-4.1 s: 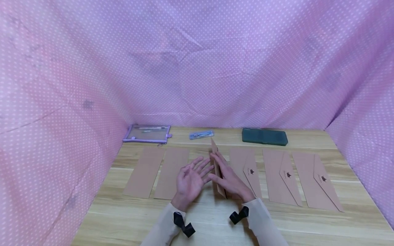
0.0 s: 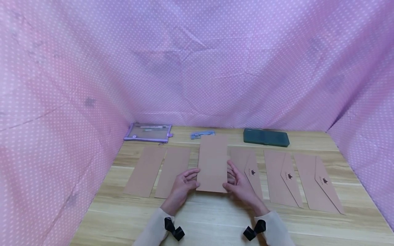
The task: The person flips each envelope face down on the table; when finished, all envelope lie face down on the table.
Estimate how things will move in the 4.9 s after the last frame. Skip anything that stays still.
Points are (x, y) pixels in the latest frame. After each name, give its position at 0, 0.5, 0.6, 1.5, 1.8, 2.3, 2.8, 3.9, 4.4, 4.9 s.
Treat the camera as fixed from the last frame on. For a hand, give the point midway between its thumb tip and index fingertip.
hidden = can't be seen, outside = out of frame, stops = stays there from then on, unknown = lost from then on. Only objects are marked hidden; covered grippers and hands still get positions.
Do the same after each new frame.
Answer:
brown paper envelope: (213, 163) (206, 166) (205, 167) (201, 173) stops
left hand: (197, 179) (191, 182) (189, 183) (183, 184) (182, 186) (181, 184) (183, 183) (210, 174) (227, 177) (232, 178)
right hand: (225, 174) (218, 178) (217, 178) (215, 181) (216, 182) (215, 184) (216, 184) (256, 171) (262, 171) (255, 178)

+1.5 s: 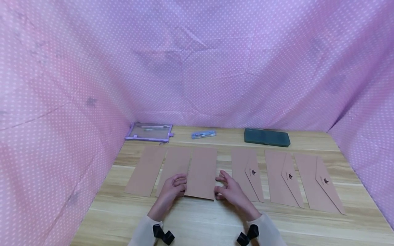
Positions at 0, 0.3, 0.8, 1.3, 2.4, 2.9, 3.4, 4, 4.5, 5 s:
left hand: (184, 183) (182, 185) (182, 183) (183, 182) (211, 174) (227, 177) (232, 178) (232, 176) (227, 173) (227, 170)
right hand: (216, 181) (216, 182) (215, 183) (217, 184) (257, 171) (262, 171) (256, 178) (254, 183) (254, 184) (253, 180)

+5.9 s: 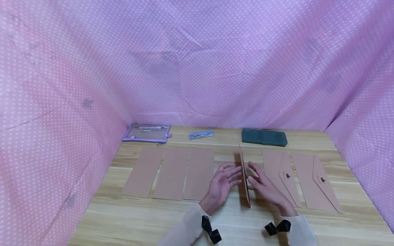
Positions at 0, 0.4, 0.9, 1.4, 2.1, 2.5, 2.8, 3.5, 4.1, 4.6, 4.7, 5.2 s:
brown paper envelope: (244, 175) (247, 176) (249, 176) (252, 175) (253, 176) (253, 175) (253, 170) (244, 170) (238, 172) (234, 175) (234, 176) (231, 175)
left hand: (230, 169) (235, 172) (238, 174) (238, 179) (235, 180) (234, 182) (239, 186) (231, 185) (225, 189) (218, 189) stops
right hand: (249, 171) (250, 169) (251, 167) (255, 167) (258, 170) (261, 171) (262, 168) (255, 175) (253, 187) (246, 189) (245, 190) (242, 189)

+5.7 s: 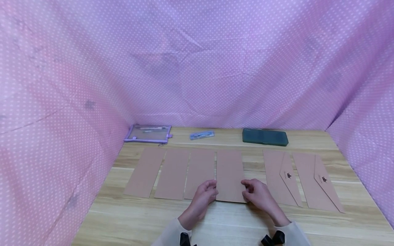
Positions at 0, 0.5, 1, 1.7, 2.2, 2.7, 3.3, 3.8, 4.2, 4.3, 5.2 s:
left hand: (217, 189) (219, 188) (244, 183) (268, 178) (268, 178) (266, 176) (263, 173) (261, 168) (261, 168) (263, 167) (271, 168)
right hand: (242, 190) (242, 190) (271, 180) (296, 177) (292, 184) (292, 185) (291, 184) (286, 182) (283, 172) (284, 169) (278, 166)

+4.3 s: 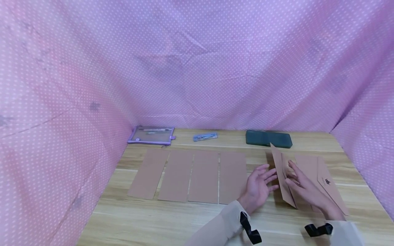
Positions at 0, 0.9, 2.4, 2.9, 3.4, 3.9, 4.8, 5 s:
brown paper envelope: (283, 176) (283, 174) (294, 180) (292, 178) (288, 175) (279, 170) (271, 178) (270, 179)
left hand: (268, 169) (276, 170) (277, 185) (275, 187) (277, 192) (268, 188) (262, 194) (262, 194)
right hand: (289, 171) (283, 168) (305, 179) (304, 176) (301, 173) (299, 180) (288, 189) (286, 191)

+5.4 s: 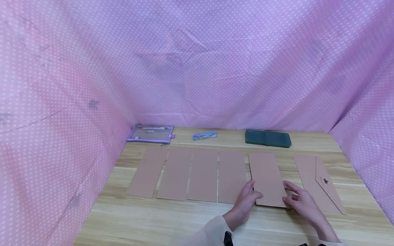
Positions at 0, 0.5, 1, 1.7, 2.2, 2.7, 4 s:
left hand: (260, 189) (259, 188) (260, 189) (288, 189) (303, 188) (312, 192) (303, 187)
right hand: (284, 192) (282, 193) (281, 193) (311, 188) (332, 184) (327, 184) (326, 187)

